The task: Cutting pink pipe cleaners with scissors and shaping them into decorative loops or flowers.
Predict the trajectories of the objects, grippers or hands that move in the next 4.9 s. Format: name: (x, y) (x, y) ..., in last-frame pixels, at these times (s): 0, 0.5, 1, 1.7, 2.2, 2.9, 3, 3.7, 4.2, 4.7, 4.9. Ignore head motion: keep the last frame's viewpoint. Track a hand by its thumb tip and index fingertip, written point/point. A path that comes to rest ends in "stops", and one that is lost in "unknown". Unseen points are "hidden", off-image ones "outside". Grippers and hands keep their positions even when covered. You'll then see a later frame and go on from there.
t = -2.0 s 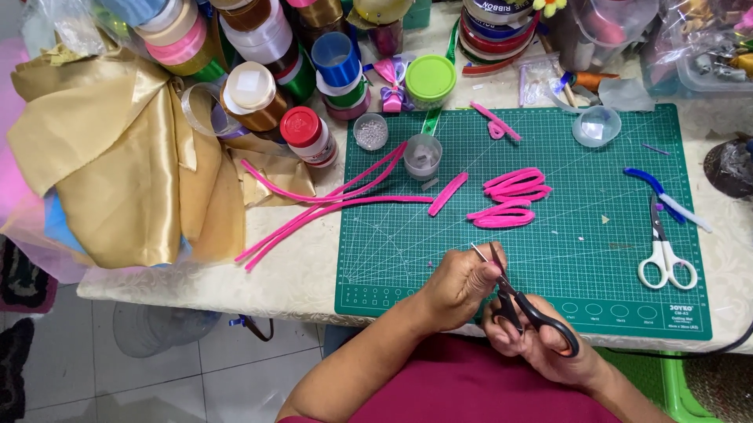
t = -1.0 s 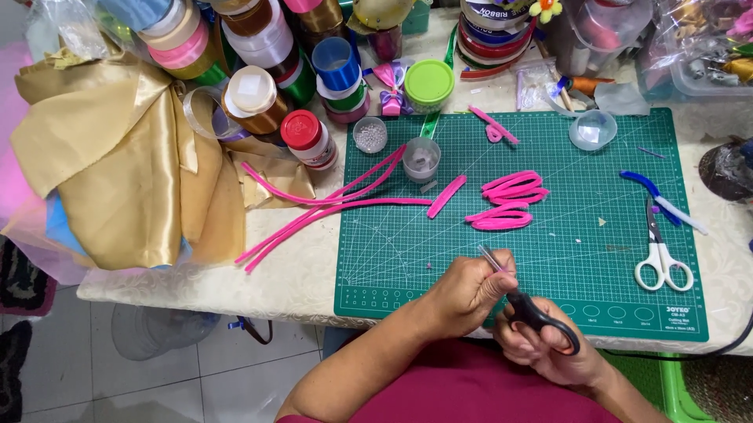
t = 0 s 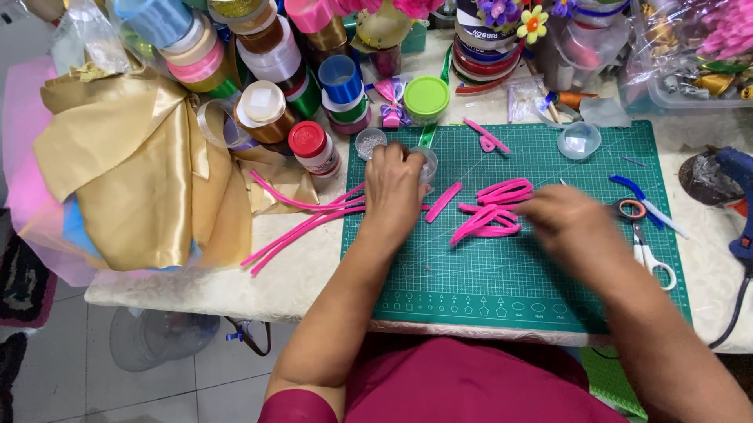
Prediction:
small clear plastic cup: (424, 166) (452, 121) (490, 138) (489, 136) (490, 140) (487, 140) (491, 142) (487, 136) (489, 134) stops
short pink pipe cleaner piece: hidden (478, 176) (480, 150) (478, 152) (477, 153) (476, 151) (478, 153) (487, 162) (485, 160) (478, 163) (477, 165)
left hand: (426, 187)/(419, 159) (454, 136)/(441, 130) (484, 158)/(471, 155) (478, 153)/(472, 157) (480, 155)/(472, 160) (476, 148)/(473, 157) (479, 151)/(474, 161) (485, 166)/(478, 170) (477, 162)/(477, 162) (492, 173)/(485, 165) (490, 168)/(484, 166)
right hand: (533, 223)/(515, 209) (490, 181)/(483, 177) (502, 153)/(497, 152) (505, 151)/(504, 145) (508, 155)/(504, 157) (503, 161)/(503, 154) (505, 158)/(506, 155) (505, 150)/(517, 144) (504, 154)/(514, 139) (498, 162)/(508, 155) (500, 165)/(506, 160)

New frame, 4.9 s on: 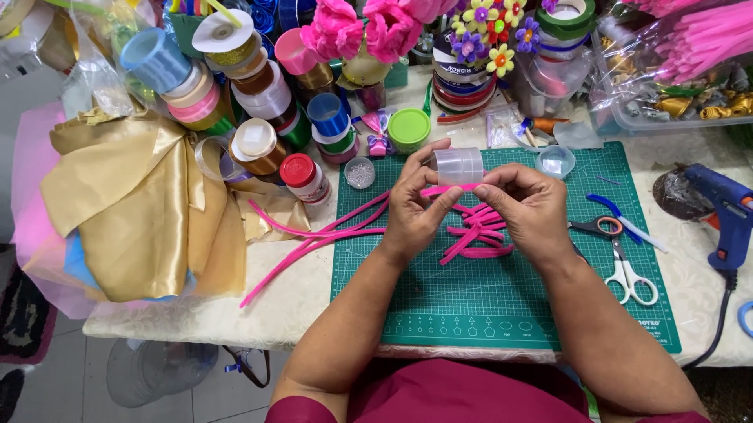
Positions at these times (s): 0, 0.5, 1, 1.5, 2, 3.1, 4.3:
left hand: (462, 192)/(457, 190) (459, 194)/(451, 198) (458, 189)/(450, 190) (450, 179)/(446, 181) (453, 181)/(449, 185) (459, 194)/(455, 192) (458, 194)/(457, 188)
right hand: (474, 188)/(479, 183) (480, 198)/(478, 198) (480, 188)/(479, 185) (480, 181)/(481, 177) (484, 176)/(484, 173) (481, 179)/(489, 169) (479, 177)/(488, 161)

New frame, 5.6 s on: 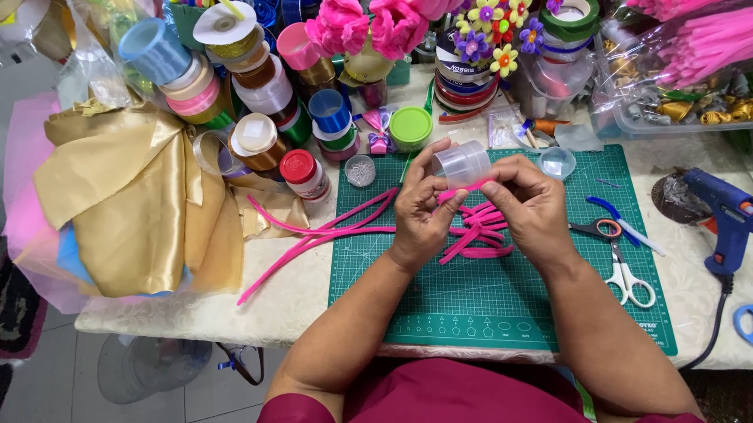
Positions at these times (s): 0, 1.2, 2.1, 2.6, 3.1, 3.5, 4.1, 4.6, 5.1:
small clear plastic cup: (462, 165) (473, 160) (468, 159) (464, 158) (424, 143) (443, 156) (462, 162) stops
short pink pipe cleaner piece: (466, 189) (465, 181) (467, 180) (464, 177) (426, 157) (448, 167) (458, 175) stops
short pink pipe cleaner piece: hidden hidden hidden hidden (444, 202) (477, 161) (457, 170) stops
left hand: (465, 193)/(466, 187) (447, 170)/(455, 178) (457, 178)/(457, 177) (456, 175)/(453, 175) (406, 151)/(413, 154) (429, 158)/(432, 160) (458, 174)/(454, 169) (446, 166)/(446, 167) (453, 171)/(448, 169)
right hand: (481, 183)/(479, 180) (483, 179)/(484, 182) (475, 177)/(476, 177) (476, 174)/(475, 175) (459, 210)/(458, 206) (493, 166)/(493, 163) (476, 174)/(479, 172) (478, 174)/(478, 169) (473, 177)/(467, 174)

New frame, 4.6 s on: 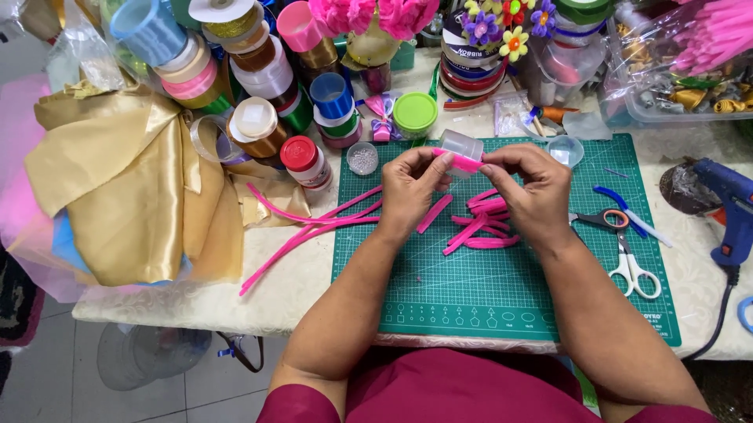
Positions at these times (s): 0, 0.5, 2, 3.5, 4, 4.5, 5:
small clear plastic cup: (461, 148) (463, 150) (467, 143) (476, 141) stops

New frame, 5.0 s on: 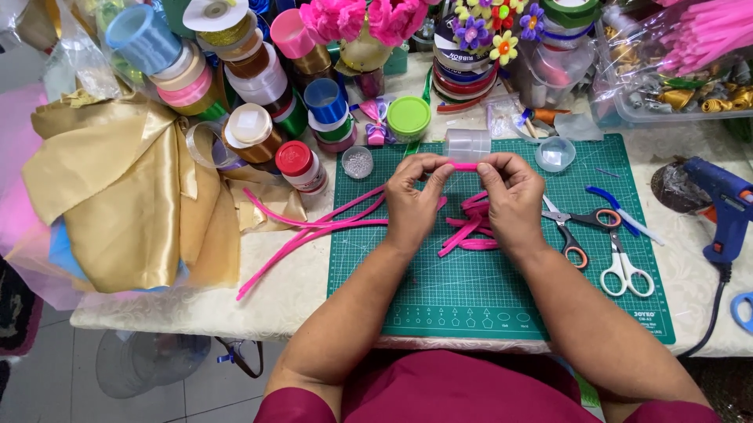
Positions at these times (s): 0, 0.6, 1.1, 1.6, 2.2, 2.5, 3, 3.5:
small clear plastic cup: (467, 145) (462, 153) (441, 148) (432, 141) (460, 154) (468, 156) stops
short pink pipe cleaner piece: (465, 168) (462, 171) (445, 161) (437, 153) (460, 172) stops
short pink pipe cleaner piece: (465, 165) (462, 167) (445, 156) (437, 148) (460, 168) (462, 170) stops
short pink pipe cleaner piece: hidden hidden (480, 206) (448, 223) (471, 162) (462, 168) stops
left hand: (453, 164)/(451, 159) (454, 166)/(451, 168) (429, 152)/(433, 155) (422, 144)/(421, 145) (451, 166)/(448, 156) (463, 171)/(459, 163) (458, 167)/(456, 164) (453, 170)/(454, 165)
right hand: (481, 162)/(477, 165) (463, 166)/(462, 172) (470, 219)/(465, 205) (451, 218)/(451, 223) (481, 168)/(477, 156) (471, 173)/(476, 159) (470, 178)/(475, 163) (480, 172)/(491, 165)

